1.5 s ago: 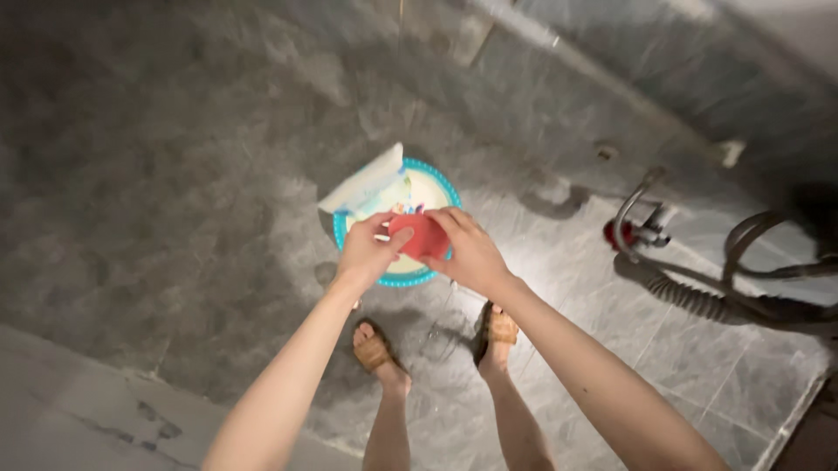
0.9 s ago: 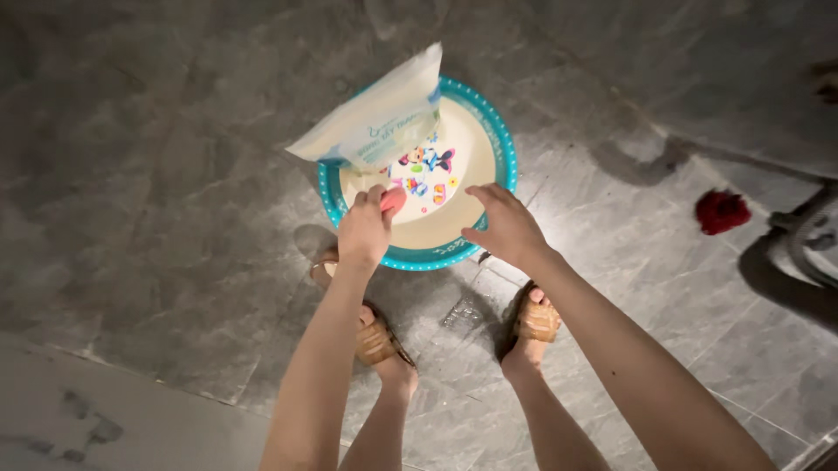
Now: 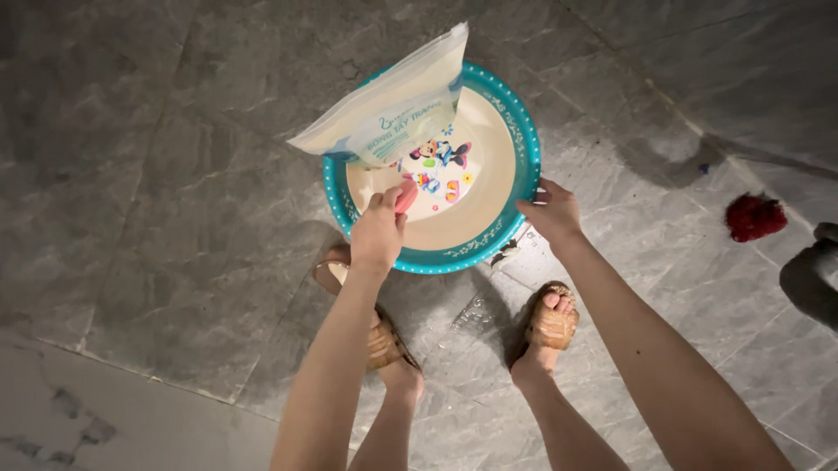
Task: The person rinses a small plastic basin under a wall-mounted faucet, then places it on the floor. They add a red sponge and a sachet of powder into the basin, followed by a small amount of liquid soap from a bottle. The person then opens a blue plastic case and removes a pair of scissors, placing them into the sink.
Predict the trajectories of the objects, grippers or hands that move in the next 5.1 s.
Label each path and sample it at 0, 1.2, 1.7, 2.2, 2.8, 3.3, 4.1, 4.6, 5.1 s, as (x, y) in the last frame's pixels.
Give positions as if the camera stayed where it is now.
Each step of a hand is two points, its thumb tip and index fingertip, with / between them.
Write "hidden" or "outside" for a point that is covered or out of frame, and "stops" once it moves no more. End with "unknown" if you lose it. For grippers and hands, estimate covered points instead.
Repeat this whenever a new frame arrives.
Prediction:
pink-red oval sponge: (405, 196) (405, 250) stops
right hand: (518, 203)/(529, 179) outside outside outside outside outside outside outside outside

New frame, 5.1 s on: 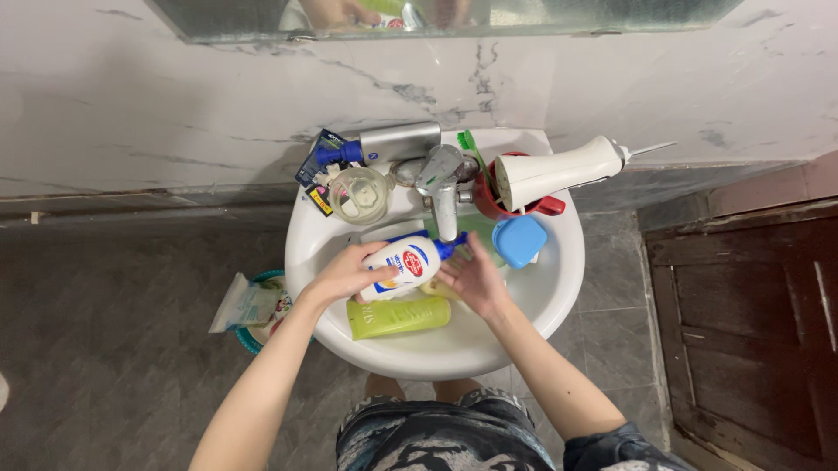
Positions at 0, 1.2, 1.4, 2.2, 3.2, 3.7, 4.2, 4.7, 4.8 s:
white soap bottle with blue pump: (406, 264) (376, 266) (378, 268) (380, 263) (388, 266) (373, 270) (405, 271) (459, 263) (465, 261)
left hand: (397, 273)/(398, 254) (366, 276)/(355, 247) (370, 279)/(361, 252) (373, 273)/(365, 247) (381, 272)/(376, 255) (363, 278)/(355, 255) (394, 272)/(397, 254) (428, 236)/(433, 238) (434, 232)/(442, 238)
right hand: (470, 238)/(451, 239) (433, 243)/(434, 241) (435, 245)/(443, 241) (452, 238)/(450, 259) (446, 240)/(453, 233) (449, 245)/(444, 253) (435, 263)/(423, 262) (472, 264)/(469, 257) (481, 263)/(476, 256)

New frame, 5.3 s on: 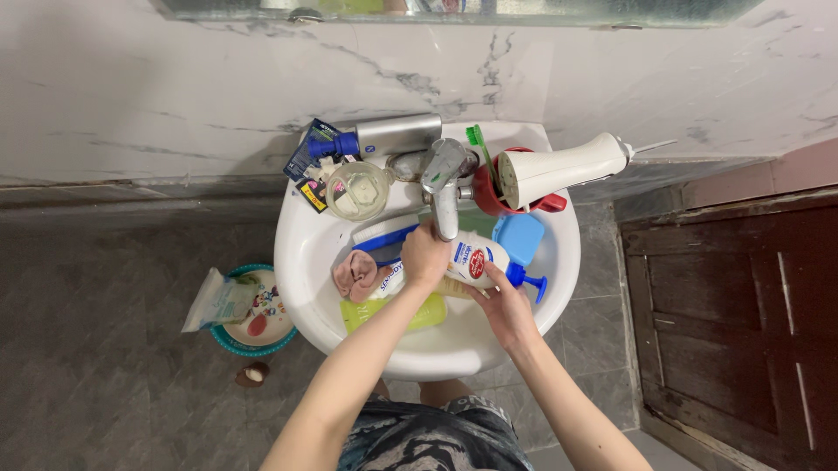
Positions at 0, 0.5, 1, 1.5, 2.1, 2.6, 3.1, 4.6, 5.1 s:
white soap bottle with blue pump: (475, 260) (462, 262) (439, 260) (431, 250) (434, 247) (422, 249) (401, 258) (451, 260) (445, 270)
left hand: (445, 224)/(441, 225) (423, 226)/(428, 235) (409, 236)/(411, 231) (408, 251)/(403, 218) (404, 257)/(394, 223) (417, 273)/(410, 227) (399, 288)/(389, 236) (439, 276)/(440, 237) (433, 287)/(440, 249)
right hand: (489, 266)/(484, 257) (480, 265)/(473, 260) (469, 274)/(468, 244) (467, 253)/(455, 235) (467, 264)/(459, 228) (452, 260)/(445, 246) (449, 241)/(441, 239) (535, 239)/(490, 253) (534, 247)/(528, 263)

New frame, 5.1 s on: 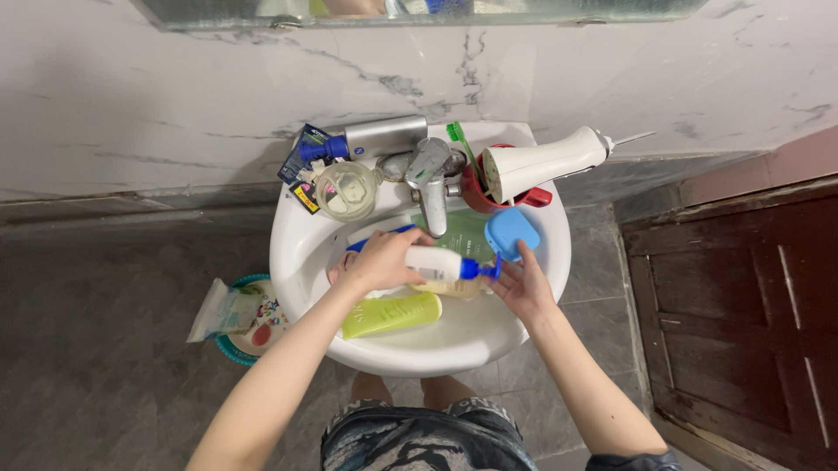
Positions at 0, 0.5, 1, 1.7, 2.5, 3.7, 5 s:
white soap bottle with blue pump: (432, 264) (410, 243) (420, 275) (425, 284) (251, 405) outside outside
blue hinged plastic case: (512, 234) (477, 247) (471, 258) (491, 258) (414, 273) (137, 455) (88, 372)
left hand: (420, 281)/(427, 244) (399, 263)/(404, 175) (407, 281)/(404, 224) (418, 286)/(399, 256) (369, 314)/(329, 293) (148, 423)/(115, 408) (92, 468)/outside
right hand: (520, 243)/(515, 258) (491, 250)/(485, 255) (485, 259)/(489, 254) (495, 269)/(504, 243) (436, 282)/(442, 258) (203, 425)/(161, 422) (128, 356)/(111, 333)

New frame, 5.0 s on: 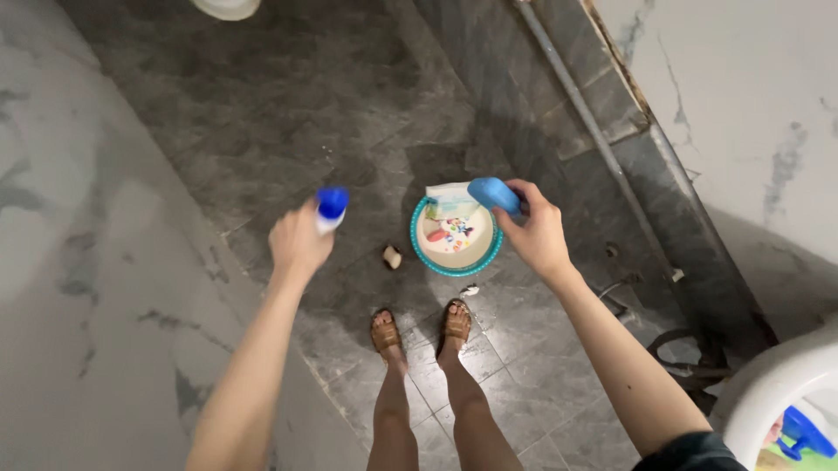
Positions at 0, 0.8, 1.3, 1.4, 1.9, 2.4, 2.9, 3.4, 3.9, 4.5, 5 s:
white soap bottle with blue pump: (327, 213) (405, 210) (447, 204) (447, 202) (456, 192) (459, 193) (458, 252) stops
blue hinged plastic case: (495, 196) (494, 206) (499, 205) (497, 202) (494, 194) (495, 190) (496, 211) (497, 216) (493, 218) (515, 235) (614, 331)
left hand: (335, 216)/(315, 199) (414, 214)/(403, 199) (458, 206)/(447, 195) (458, 202)/(446, 191) (467, 197)/(450, 178) (461, 206)/(448, 183) (418, 216)/(419, 198) (416, 206)/(417, 197) (453, 209)/(454, 202) (504, 227)/(511, 208) (599, 353)/(622, 332)
right hand: (495, 208)/(507, 182) (493, 213)/(503, 197) (499, 209)/(506, 198) (496, 206)/(503, 196) (495, 199)/(503, 190) (495, 196)/(505, 187) (496, 215)/(507, 210) (497, 220)/(507, 215) (503, 219)/(506, 215) (529, 245)/(532, 224) (615, 352)/(622, 319)

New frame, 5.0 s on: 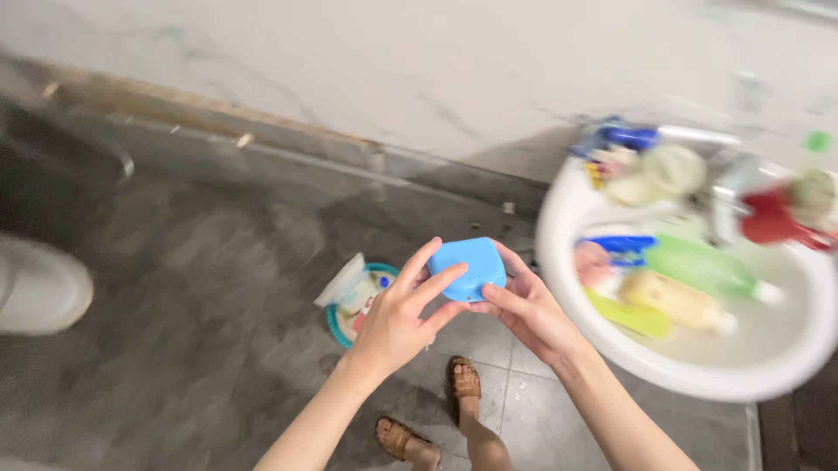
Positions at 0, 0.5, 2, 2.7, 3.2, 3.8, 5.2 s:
blue hinged plastic case: (467, 270) (629, 335) (646, 329) (633, 332) (640, 327) (634, 343) (676, 348)
small clear pinkish plastic tool with ring: hidden hidden (642, 365) (656, 363) (669, 360) (671, 297) (625, 303)
left hand: (462, 309)/(460, 268) (633, 365)/(636, 333) (676, 353)/(682, 331) (639, 369)/(638, 354) (654, 387)/(647, 351) (677, 317)/(668, 319) (630, 304)/(617, 315)
right hand: (488, 289)/(484, 246) (649, 354)/(626, 314) (653, 329)/(625, 329) (659, 323)/(628, 331) (656, 318)/(631, 328) (651, 337)/(636, 344) (697, 349)/(683, 356)

